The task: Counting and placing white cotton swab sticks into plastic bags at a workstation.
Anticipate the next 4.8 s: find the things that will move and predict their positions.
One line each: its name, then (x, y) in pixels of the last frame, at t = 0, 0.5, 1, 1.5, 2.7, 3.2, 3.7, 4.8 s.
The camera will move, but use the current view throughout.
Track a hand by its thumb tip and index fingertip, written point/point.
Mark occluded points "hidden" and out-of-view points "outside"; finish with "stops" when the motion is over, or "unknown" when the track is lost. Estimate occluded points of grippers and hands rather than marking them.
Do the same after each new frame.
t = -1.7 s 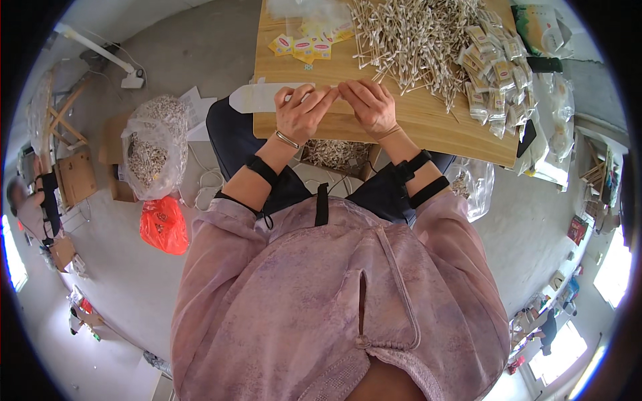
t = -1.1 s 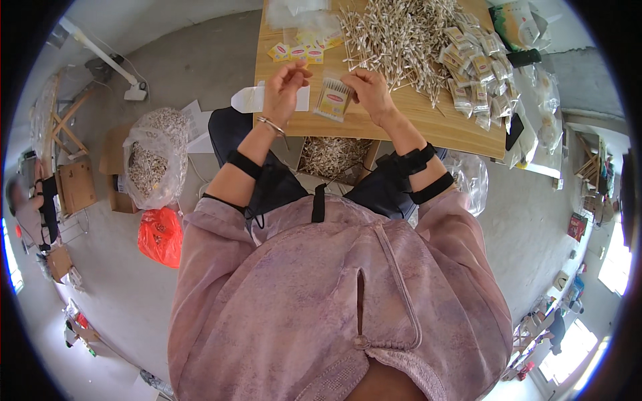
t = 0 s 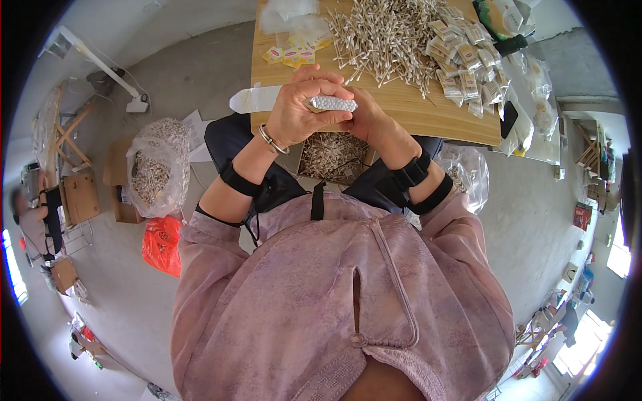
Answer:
clear plastic packet of cotton swabs: (332, 103) (340, 102) (343, 70) (338, 56) (353, 99) (350, 103) (345, 109) (346, 100)
left hand: (349, 121)/(349, 102) (340, 115)/(343, 88) (350, 98)/(317, 39) (361, 50)/(341, 21) (341, 115)/(357, 85) (355, 128)/(363, 99) (352, 140)/(360, 115) (348, 117)/(357, 88)
right hand: (330, 90)/(325, 97) (333, 85)/(332, 94) (344, 68)/(341, 74) (345, 57)/(323, 51) (323, 74)/(315, 74) (318, 100)/(301, 83) (314, 109)/(303, 86) (316, 119)/(303, 85)

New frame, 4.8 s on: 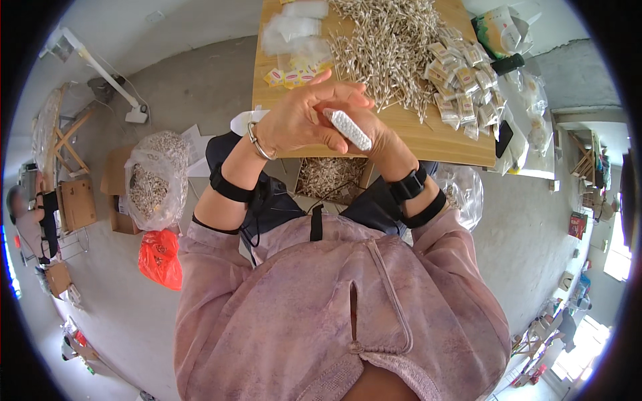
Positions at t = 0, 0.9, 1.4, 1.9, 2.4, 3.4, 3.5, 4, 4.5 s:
clear plastic packet of cotton swabs: (348, 129) (325, 124) (321, 123) (324, 128) (325, 130) (328, 130) (328, 129) (328, 124) (326, 124)
left hand: (350, 149)/(360, 120) (328, 126)/(324, 109) (327, 130)/(321, 113) (325, 137)/(324, 123) (329, 135)/(324, 130) (324, 128)/(325, 129) (324, 128)/(324, 129) (324, 127)/(324, 124) (315, 130)/(322, 125)
right hand: (318, 147)/(306, 112) (313, 101)/(317, 100) (333, 125)/(329, 118) (336, 133)/(333, 124) (332, 132)/(332, 126) (333, 131)/(330, 128) (333, 129)/(330, 126) (332, 125)/(331, 122) (342, 130)/(334, 121)

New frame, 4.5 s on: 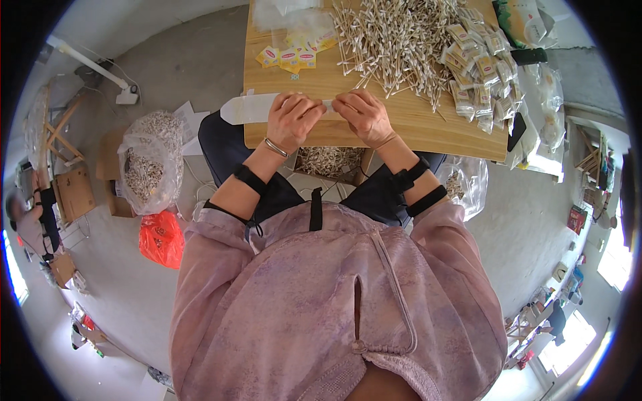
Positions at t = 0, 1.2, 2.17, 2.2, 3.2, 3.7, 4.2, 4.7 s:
clear plastic packet of cotton swabs: (328, 108) (327, 101) (330, 103) (330, 104) (343, 121) (351, 120) (349, 117) (355, 129)
left hand: (315, 114)/(323, 110) (317, 112)/(323, 100) (324, 102)/(322, 101) (324, 103)/(323, 102) (345, 139)/(351, 114) (363, 149)/(371, 122) (368, 141)/(373, 118) (375, 164)/(385, 134)
right hand: (345, 115)/(336, 105) (344, 113)/(333, 97) (335, 103)/(332, 101) (336, 105)/(333, 102) (341, 92)/(329, 94) (347, 100)/(339, 103) (350, 102)/(343, 107) (351, 97)/(337, 92)

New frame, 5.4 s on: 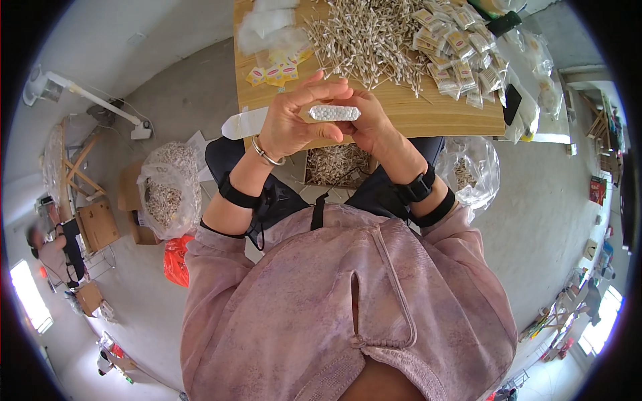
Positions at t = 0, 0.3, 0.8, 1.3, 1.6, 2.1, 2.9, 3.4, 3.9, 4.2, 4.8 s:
clear plastic packet of cotton swabs: (334, 113) (332, 114) (329, 117) (328, 115) (329, 116) (330, 112) (327, 112) (327, 112) (320, 112) (314, 116) (311, 122)
left hand: (344, 130)/(348, 102) (341, 133)/(346, 106) (349, 139)/(349, 115) (349, 139)/(347, 113) (337, 139)/(338, 109) (331, 132)/(330, 105) (330, 127)/(323, 107) (329, 127)/(323, 109) (303, 124)/(290, 78) (303, 105)/(307, 98) (314, 128)/(309, 114)
right hand: (330, 96)/(322, 96) (328, 95)/(317, 95) (323, 95)/(312, 96) (325, 90)/(309, 93) (320, 96)/(310, 96) (321, 93)/(313, 94) (317, 93)/(311, 95) (317, 93)/(311, 94) (324, 87)/(317, 82) (311, 99)/(302, 86) (320, 124)/(316, 115)

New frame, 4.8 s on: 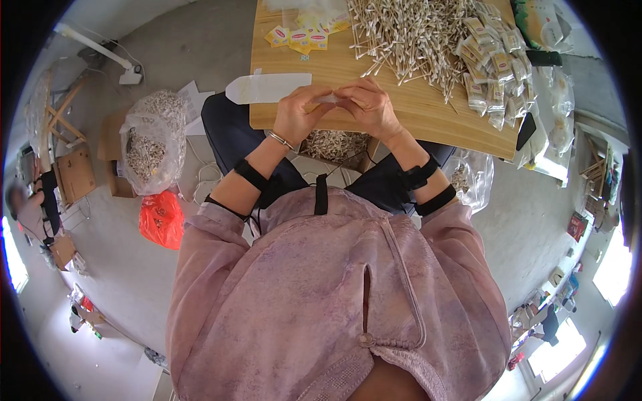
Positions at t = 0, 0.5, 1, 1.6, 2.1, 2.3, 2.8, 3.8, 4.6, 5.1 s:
clear plastic packet of cotton swabs: (329, 99) (337, 95) (332, 91) (334, 88) (332, 86) (330, 82) (333, 74) (327, 73) (325, 72) (340, 97)
left hand: (331, 107)/(329, 90) (334, 98)/(332, 88) (326, 95)/(325, 87) (327, 89)/(325, 87) (326, 84)/(328, 81) (319, 81)/(324, 74) (318, 83)/(328, 75) (316, 81)/(324, 71) (317, 72)/(316, 64) (336, 84)/(332, 83)
right hand: (339, 104)/(337, 94) (342, 97)/(341, 89) (341, 95)/(336, 87) (339, 91)/(340, 87) (337, 88)/(337, 85) (343, 85)/(339, 77) (350, 88)/(338, 71) (343, 87)/(335, 73) (337, 78)/(331, 70) (346, 88)/(346, 85)

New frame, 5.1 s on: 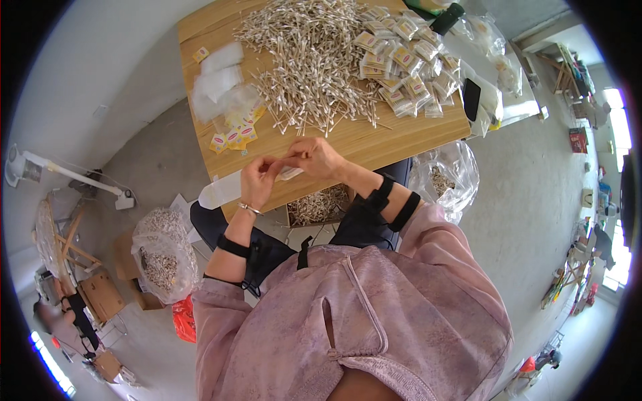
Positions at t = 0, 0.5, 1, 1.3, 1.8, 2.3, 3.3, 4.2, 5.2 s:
clear plastic packet of cotton swabs: (288, 170) (410, 64) hidden hidden hidden hidden hidden hidden hidden
small bunch of cotton swabs: hidden hidden hidden hidden hidden (310, 145) (275, 173) stops
left hand: (280, 162)/(278, 162) (262, 173)/(259, 168) (266, 175)/(263, 169) (267, 175)/(264, 170) (273, 174)/(268, 164) (275, 170)/(274, 167) (272, 181)/(258, 164) (275, 181)/(254, 162) (272, 179)/(252, 164)
right hand: (288, 162)/(288, 159) (387, 67)/(401, 67) (307, 104)/(304, 81) (299, 139)/(284, 123) (317, 133)/(318, 106) (303, 157)/(311, 132) (287, 169)/(280, 158) (284, 157)/(281, 154) (283, 158)/(282, 155)

